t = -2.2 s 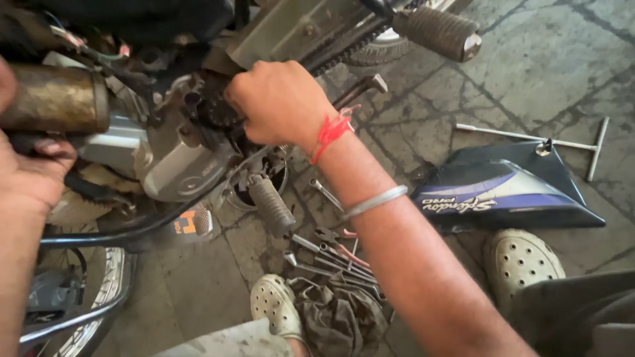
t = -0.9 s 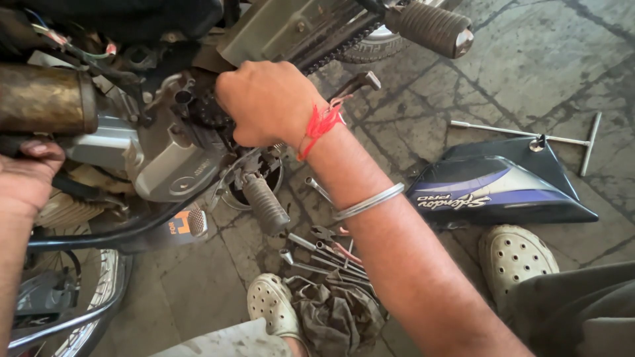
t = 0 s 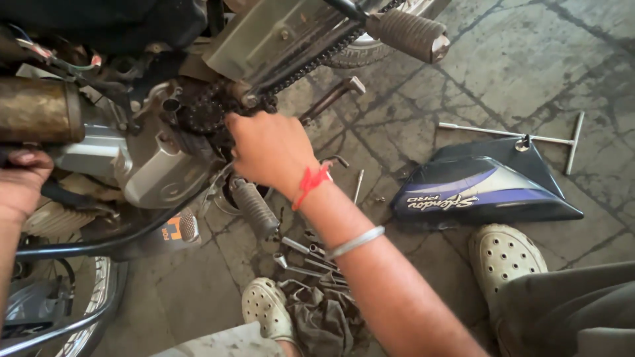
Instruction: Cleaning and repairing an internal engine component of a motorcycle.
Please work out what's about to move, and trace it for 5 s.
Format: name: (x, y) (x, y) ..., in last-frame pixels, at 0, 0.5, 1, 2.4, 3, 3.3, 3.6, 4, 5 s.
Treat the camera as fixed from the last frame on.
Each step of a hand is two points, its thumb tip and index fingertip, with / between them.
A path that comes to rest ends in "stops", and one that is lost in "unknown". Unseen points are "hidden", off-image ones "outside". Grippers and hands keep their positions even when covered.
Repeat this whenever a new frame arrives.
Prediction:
screwdriver with dark green handle: hidden (243, 153) (243, 151) (237, 146) (238, 147) (236, 151) (243, 143) (250, 140) (246, 122)
brass-colored cylindrical starter motor: (30, 110) (24, 109) (17, 109) (28, 114) (31, 113) (16, 109) (14, 101) (7, 87) outside
left hand: (1, 137)/(14, 128) outside/(3, 130) outside/(8, 126) outside/(10, 142) outside/(19, 132) outside outside/(1, 110) outside outside
right hand: (241, 153)/(241, 134) (252, 157)/(263, 148) (251, 159)/(264, 148) (243, 154)/(255, 150) (246, 152)/(259, 144) (247, 159)/(257, 151) (249, 149)/(261, 142) (262, 146)/(270, 137) (257, 127)/(268, 120)

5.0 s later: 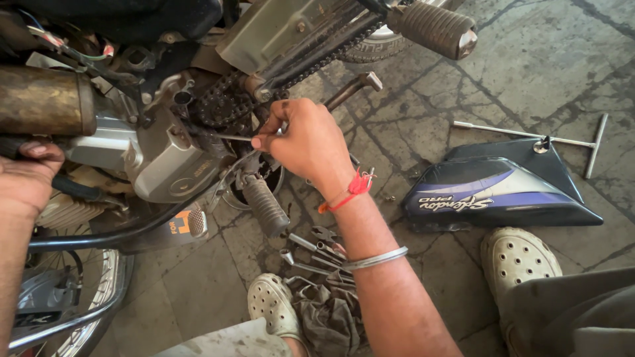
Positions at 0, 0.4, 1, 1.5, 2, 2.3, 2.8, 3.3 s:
screwdriver with dark green handle: (248, 139) (242, 138) (238, 157) (295, 117) (227, 163) stops
brass-colored cylindrical starter motor: (36, 101) (37, 104) (42, 111) (33, 104) (9, 119) (16, 120) (24, 115) (24, 111)
left hand: (9, 133)/(30, 124) (8, 133)/(23, 131) (13, 142)/(36, 133) (3, 132)/(24, 123) outside outside outside/(3, 89) outside/(3, 82)
right hand: (258, 144)/(270, 137) (251, 144)/(260, 137) (243, 171)/(251, 169) (307, 135)/(319, 125) (238, 177)/(236, 164) (231, 170)/(233, 163) (227, 190)/(228, 174) (229, 188)/(231, 173)

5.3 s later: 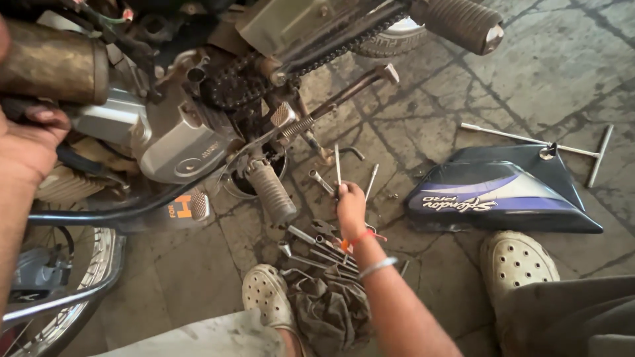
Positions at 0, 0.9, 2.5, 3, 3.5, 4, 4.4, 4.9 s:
screwdriver with dark green handle: (338, 178) (335, 183) (334, 173) (360, 178) (228, 100) (209, 103) (215, 107) (203, 109)
brass-colored cylindrical starter motor: (45, 66) (72, 65) (76, 65) outside outside outside outside outside
left hand: (3, 63)/(28, 67) (42, 94)/(43, 107) (40, 74)/(62, 73) outside outside outside outside outside
right hand: (343, 185)/(336, 185) (341, 188)/(331, 188) (333, 187)/(338, 180) (347, 191)/(353, 183) (239, 122)/(245, 100) (217, 110)/(208, 101) (224, 121)/(218, 102) (210, 150)/(211, 118)

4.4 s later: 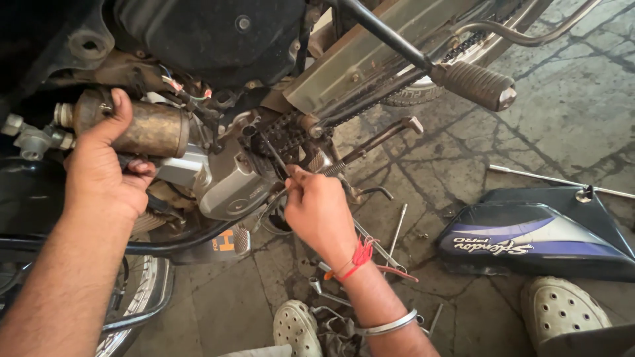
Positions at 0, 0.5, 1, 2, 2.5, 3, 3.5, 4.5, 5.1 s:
screwdriver with dark green handle: (286, 170) (276, 171) (283, 189) (290, 187) (289, 187) (291, 186) (292, 180) (293, 166) (285, 156)
brass-colored cylindrical starter motor: (130, 126) (132, 127) (128, 128) (126, 129) (127, 127) (130, 125) (130, 123) (123, 123) (116, 128)
left hand: (121, 90)/(118, 102) (124, 92)/(118, 104) (122, 92)/(115, 101) (120, 93)/(116, 105) (121, 91)/(116, 103) (122, 88)/(117, 103) (123, 88)/(117, 99) (111, 88)/(110, 105) (94, 91)/(104, 116)
right hand: (292, 181)/(288, 165) (279, 205)/(282, 178) (291, 208)/(291, 193) (296, 202)/(295, 189) (294, 210)/(295, 196) (293, 210)/(296, 192) (303, 175)/(307, 171) (303, 188)/(299, 177) (292, 153)/(293, 146)

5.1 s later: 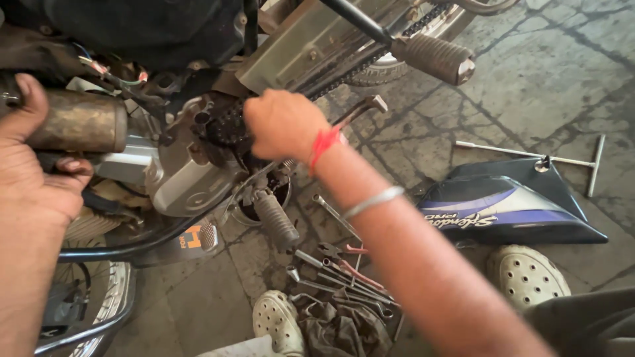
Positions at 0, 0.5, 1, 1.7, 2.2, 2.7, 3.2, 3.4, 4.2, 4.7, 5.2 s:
screwdriver with dark green handle: (259, 142) (253, 134) (257, 133) (263, 139) (267, 142) (270, 137) (270, 137) (266, 142) (251, 161) stops
brass-colored cylindrical starter motor: (58, 119) (56, 123) (62, 121) (71, 121) (73, 115) (76, 106) (68, 106) (68, 109) (65, 122) (63, 126) (71, 118)
left hand: (19, 76)/(42, 104) (21, 84)/(41, 113) (38, 87)/(42, 114) (49, 91)/(53, 112) (44, 87)/(60, 104) (49, 89)/(61, 101) (35, 105)/(55, 111) (41, 102)/(59, 109) (37, 134)/(56, 133) (33, 118)/(55, 131) (41, 125)/(63, 124)
right hand: (266, 139)/(267, 130) (267, 135)/(258, 127) (274, 127)/(264, 125) (278, 129)/(268, 125) (282, 127)/(276, 123) (287, 121)/(277, 119) (288, 122)/(278, 121) (281, 130)/(277, 123) (257, 191)/(261, 174) (264, 188)/(263, 177) (248, 206)/(258, 179)

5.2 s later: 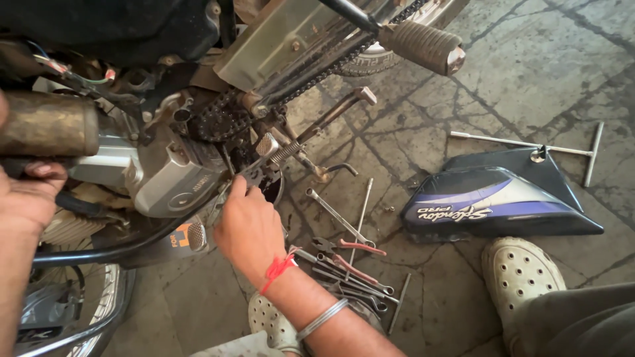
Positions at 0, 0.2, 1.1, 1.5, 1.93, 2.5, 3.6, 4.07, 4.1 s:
screwdriver with dark green handle: (232, 171) (234, 168) (240, 167) (237, 164) (241, 157) (241, 163) (243, 160) stops
brass-colored cylindrical starter motor: (39, 124) (43, 118) (53, 110) (56, 117) (58, 120) (64, 118) (67, 120) (59, 116) (58, 118)
left hand: (5, 134)/(30, 131) (19, 135)/(38, 131) (22, 140)/(44, 133) (31, 134)/(52, 128) (61, 151)/(61, 133) (40, 133)/(57, 128) (40, 145)/(56, 139) (28, 120)/(51, 124) (28, 118)/(50, 122)
right hand: (229, 217)/(238, 188) (228, 213)/(241, 181) (235, 214)/(248, 175) (237, 206)/(245, 169) (232, 208)/(248, 162) (234, 206)/(248, 167) (237, 203)/(247, 166) (242, 192)/(245, 162) (241, 193)/(246, 162)

